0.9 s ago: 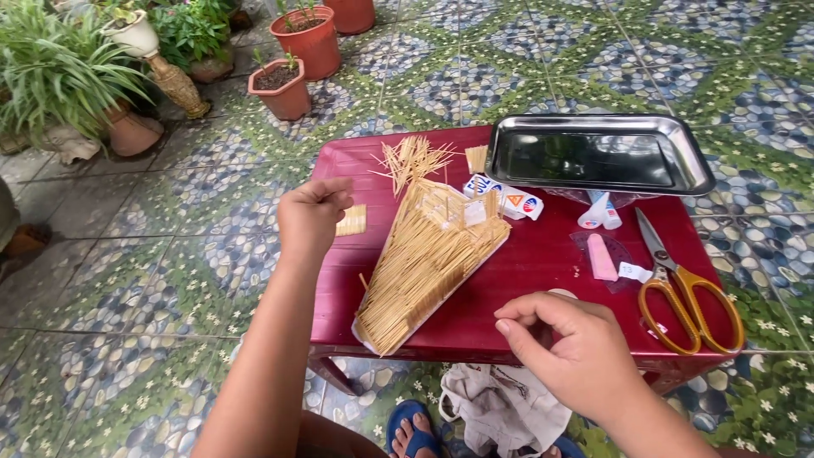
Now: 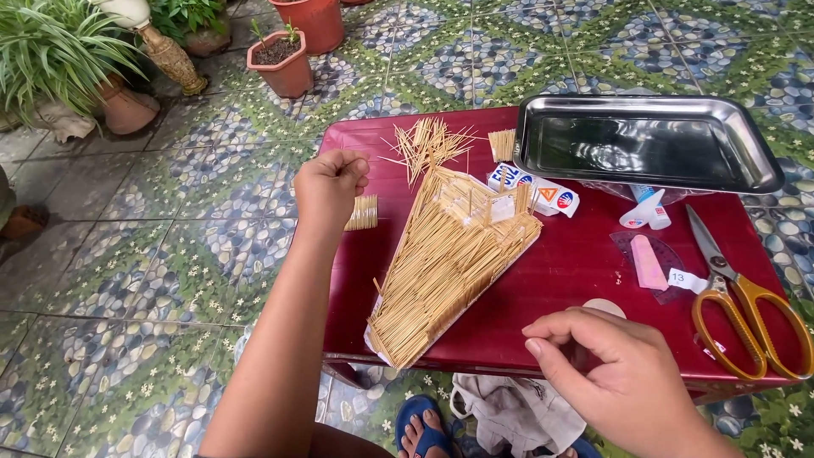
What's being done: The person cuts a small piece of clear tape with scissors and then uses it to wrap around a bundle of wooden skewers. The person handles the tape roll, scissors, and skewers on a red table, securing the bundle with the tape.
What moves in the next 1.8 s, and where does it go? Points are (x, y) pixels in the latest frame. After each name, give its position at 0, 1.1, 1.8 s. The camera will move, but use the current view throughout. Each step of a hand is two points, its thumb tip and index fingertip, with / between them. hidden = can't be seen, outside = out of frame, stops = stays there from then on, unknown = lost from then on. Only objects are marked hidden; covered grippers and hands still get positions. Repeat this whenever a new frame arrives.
left hand: (361, 165)/(368, 162) (377, 161)/(367, 165) (377, 167)/(360, 179)

